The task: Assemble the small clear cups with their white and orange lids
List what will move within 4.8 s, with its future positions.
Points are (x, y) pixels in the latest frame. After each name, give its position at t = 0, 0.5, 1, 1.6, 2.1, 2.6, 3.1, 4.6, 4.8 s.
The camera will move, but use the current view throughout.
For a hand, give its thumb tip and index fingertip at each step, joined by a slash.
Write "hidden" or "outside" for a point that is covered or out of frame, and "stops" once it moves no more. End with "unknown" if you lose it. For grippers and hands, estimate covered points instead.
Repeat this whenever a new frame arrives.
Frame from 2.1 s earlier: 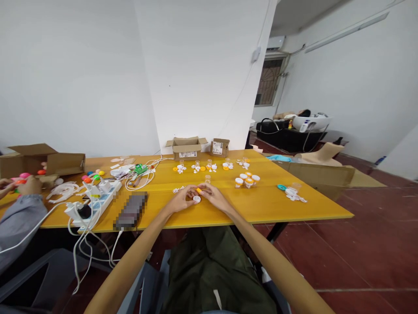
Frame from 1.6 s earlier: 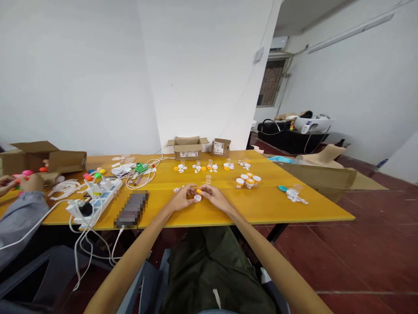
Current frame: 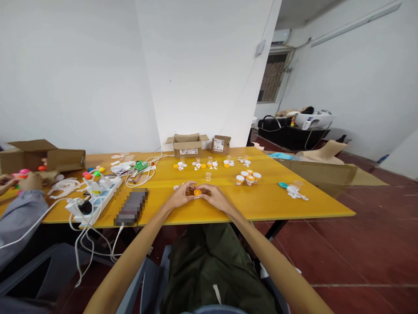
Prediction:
left hand: (199, 198)/(197, 186) (199, 198)/(197, 187) (200, 198)/(198, 187) (199, 197)/(199, 189) (200, 196)/(199, 190) (198, 197)/(200, 189) (198, 195)/(198, 193) (197, 196)/(197, 188) (187, 191)/(190, 184)

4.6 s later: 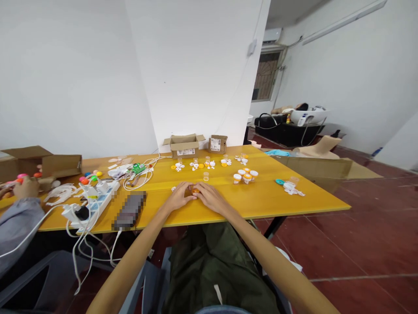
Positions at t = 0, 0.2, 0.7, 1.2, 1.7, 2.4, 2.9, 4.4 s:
small white plastic cap: (173, 188) (174, 188) (174, 188) (175, 188) (177, 186) (180, 186) (184, 187) (188, 186)
left hand: (196, 197)/(195, 189) (185, 192)/(188, 185) (179, 189)/(182, 183) (175, 191)/(178, 186) (176, 189)/(180, 184) (176, 189)/(182, 182) (185, 187)/(183, 187) (190, 188)/(187, 188)

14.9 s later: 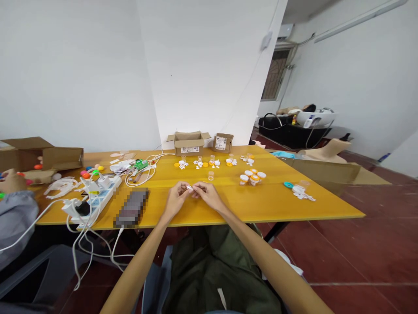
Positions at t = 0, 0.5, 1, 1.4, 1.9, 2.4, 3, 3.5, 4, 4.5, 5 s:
small white plastic cap: (189, 188) (188, 188) (189, 191) (189, 193) (188, 190) (186, 186) (183, 182) stops
left hand: (192, 190)/(190, 189) (191, 188)/(188, 191) (189, 193)/(190, 194) (187, 195)/(193, 194) (186, 190)/(189, 191) (188, 184)/(192, 178) (203, 185)/(204, 181) (206, 186)/(203, 183) (207, 188)/(204, 185) stops
right hand: (190, 187)/(190, 193) (188, 192)/(185, 195) (192, 189)/(188, 190) (205, 185)/(201, 178) (200, 191)/(197, 189) (197, 191)/(196, 188) (200, 183)/(200, 178) (201, 184)/(200, 181) stops

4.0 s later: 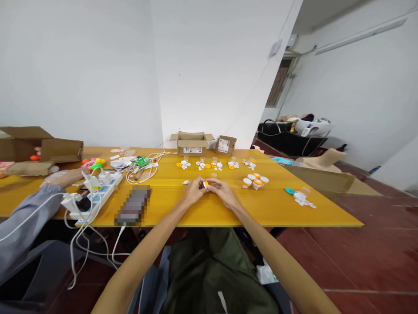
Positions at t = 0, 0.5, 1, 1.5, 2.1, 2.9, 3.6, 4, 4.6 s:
right hand: (205, 187)/(204, 182) (205, 187)/(203, 183) (205, 187)/(204, 184) (205, 187)/(204, 184) (205, 186)/(205, 185) (205, 186)/(204, 185) (204, 185)/(205, 187) (204, 184)/(205, 188) (206, 181)/(207, 191)

